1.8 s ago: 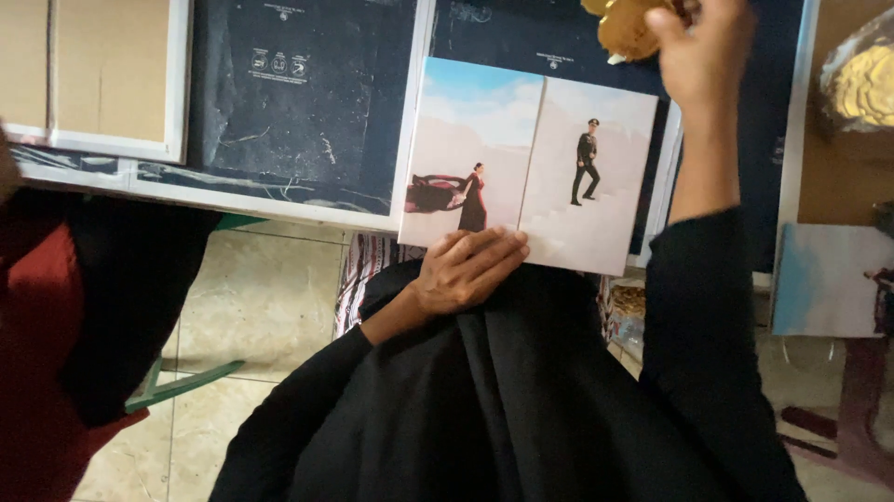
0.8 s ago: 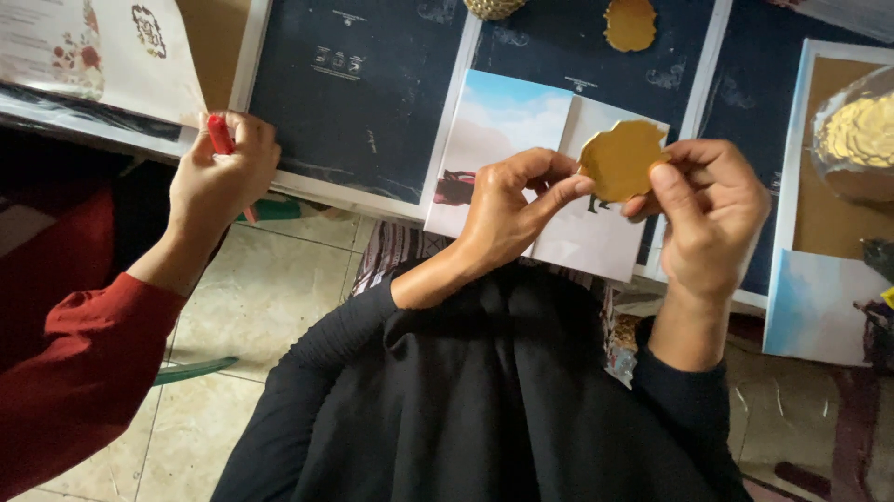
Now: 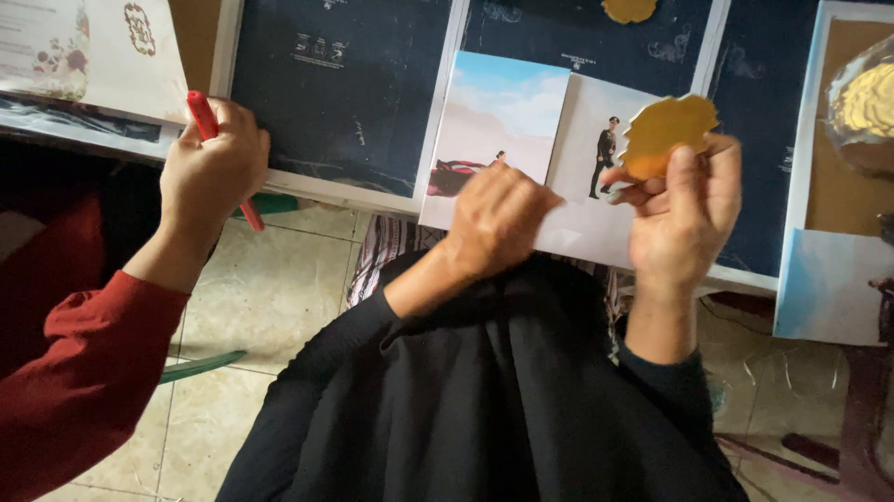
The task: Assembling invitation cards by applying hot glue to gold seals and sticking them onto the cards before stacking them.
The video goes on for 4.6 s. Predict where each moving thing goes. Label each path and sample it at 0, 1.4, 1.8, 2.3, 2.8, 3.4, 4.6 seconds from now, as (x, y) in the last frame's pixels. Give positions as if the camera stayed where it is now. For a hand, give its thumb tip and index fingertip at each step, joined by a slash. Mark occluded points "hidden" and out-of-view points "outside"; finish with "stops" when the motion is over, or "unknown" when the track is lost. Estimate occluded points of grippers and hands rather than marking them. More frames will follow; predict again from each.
gold scalloped seal: (666, 135) (558, 141) (555, 138) (555, 142) (559, 153) (555, 152) (553, 145)
left hand: (552, 190)/(531, 204) (533, 153)/(535, 126) (532, 154)/(533, 124) (532, 160)/(535, 124) (552, 128)/(542, 134) (525, 131)/(542, 138) (538, 140)/(539, 133)
right hand: (682, 152)/(679, 143) (561, 163)/(587, 122) (562, 158)/(582, 115) (563, 161)/(577, 116) (602, 149)/(576, 138) (583, 146)/(573, 133) (557, 165)/(577, 120)

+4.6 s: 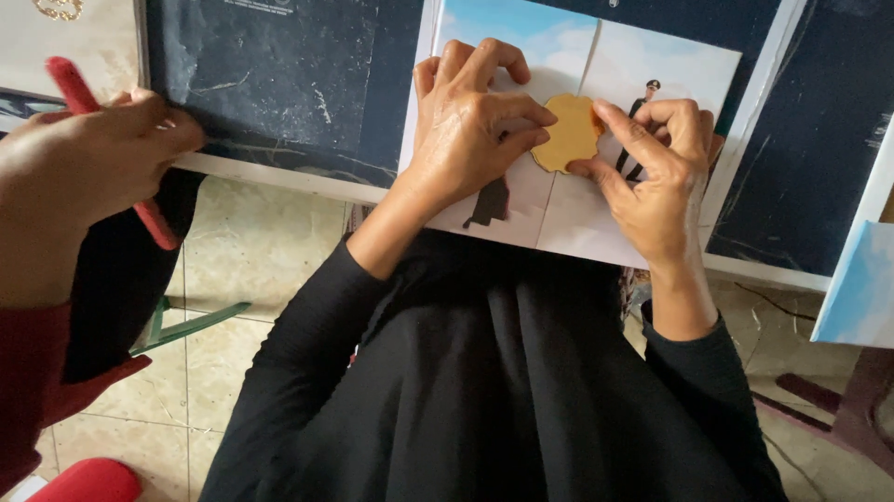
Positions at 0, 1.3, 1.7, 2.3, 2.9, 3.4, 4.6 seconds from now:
left hand: (548, 129)/(550, 120) (684, 84)/outside unknown
right hand: (572, 156)/(602, 102) (568, 164)/(600, 138) (570, 169)/(597, 119) (579, 162)/(605, 112) (577, 164)/(600, 112) (655, 170)/(679, 130) (734, 216)/(756, 205)

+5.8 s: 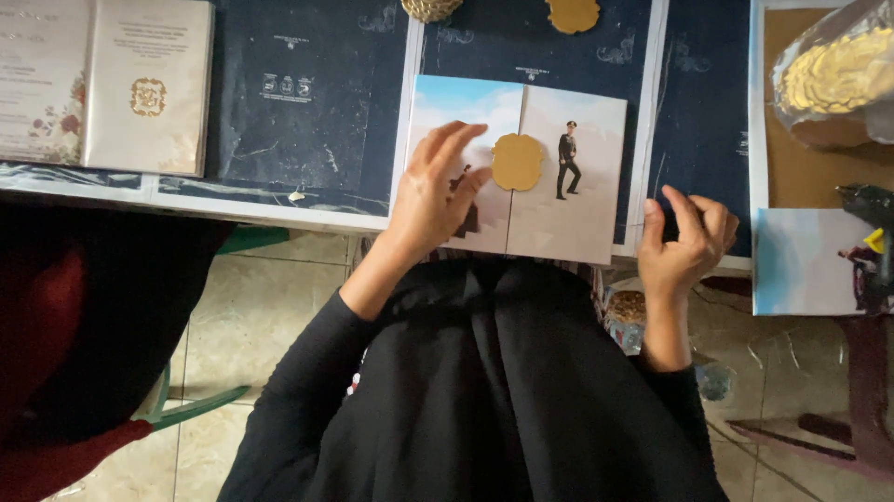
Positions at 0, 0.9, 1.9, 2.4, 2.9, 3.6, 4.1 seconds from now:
gatefold invitation card with couple photo: (515, 169) (525, 139) (520, 73) stops
gatefold invitation card with couple photo: hidden hidden hidden outside outside (510, 169) (525, 165)
left hand: (488, 173)/(482, 125) (456, 136)/(432, 65) (489, 208)/(486, 124) unknown
right hand: (650, 202)/(664, 192) (517, 234)/(549, 157) (587, 176)/(606, 143) outside outside (496, 264)/(518, 216) (549, 237)/(542, 206)

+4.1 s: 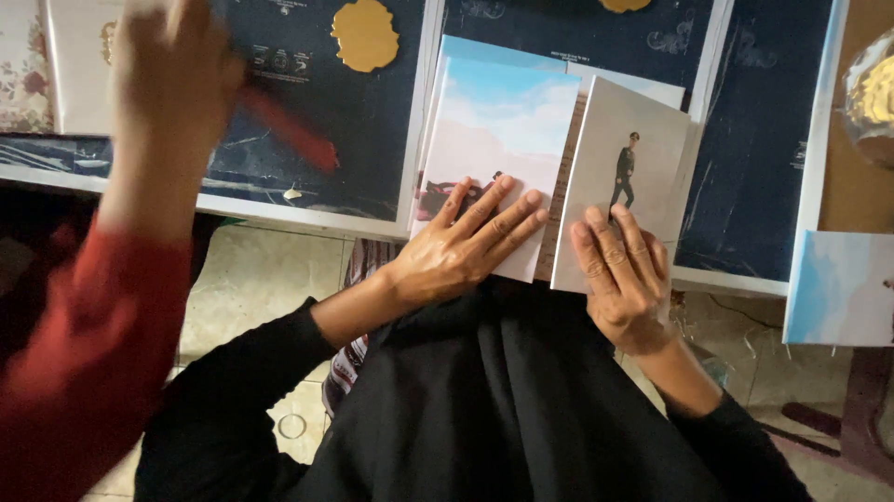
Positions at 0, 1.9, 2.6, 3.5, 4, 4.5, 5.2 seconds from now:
gatefold invitation card with couple photo: (562, 177) (564, 178) (583, 182) (552, 179) (554, 179) (560, 185) (562, 178)
left hand: (517, 253)/(545, 213) (513, 279)/(517, 175) (472, 282)/(460, 182) (507, 291)/(538, 217) (519, 287)/(551, 229) (530, 284)/(557, 229) (534, 286)/(562, 226)
right hand: (582, 260)/(577, 224) outside (804, 268)/(809, 270) (541, 292)/(568, 223) outside unknown

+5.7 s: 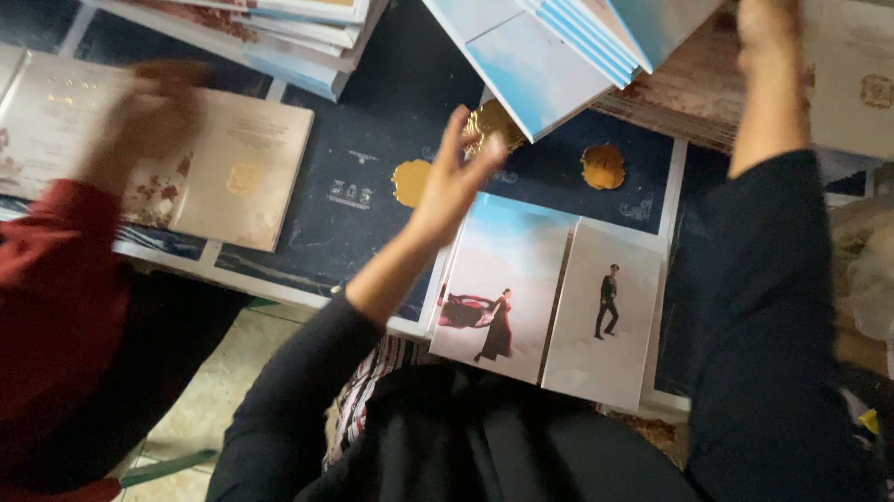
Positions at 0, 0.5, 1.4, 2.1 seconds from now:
bunch of folded invitation cards: (569, 50) (557, 59) (600, 262) (562, 287)
left hand: (507, 156)/(476, 121) (503, 30)/(497, 39) (484, 199)/(479, 176) (475, 269)/(440, 238)

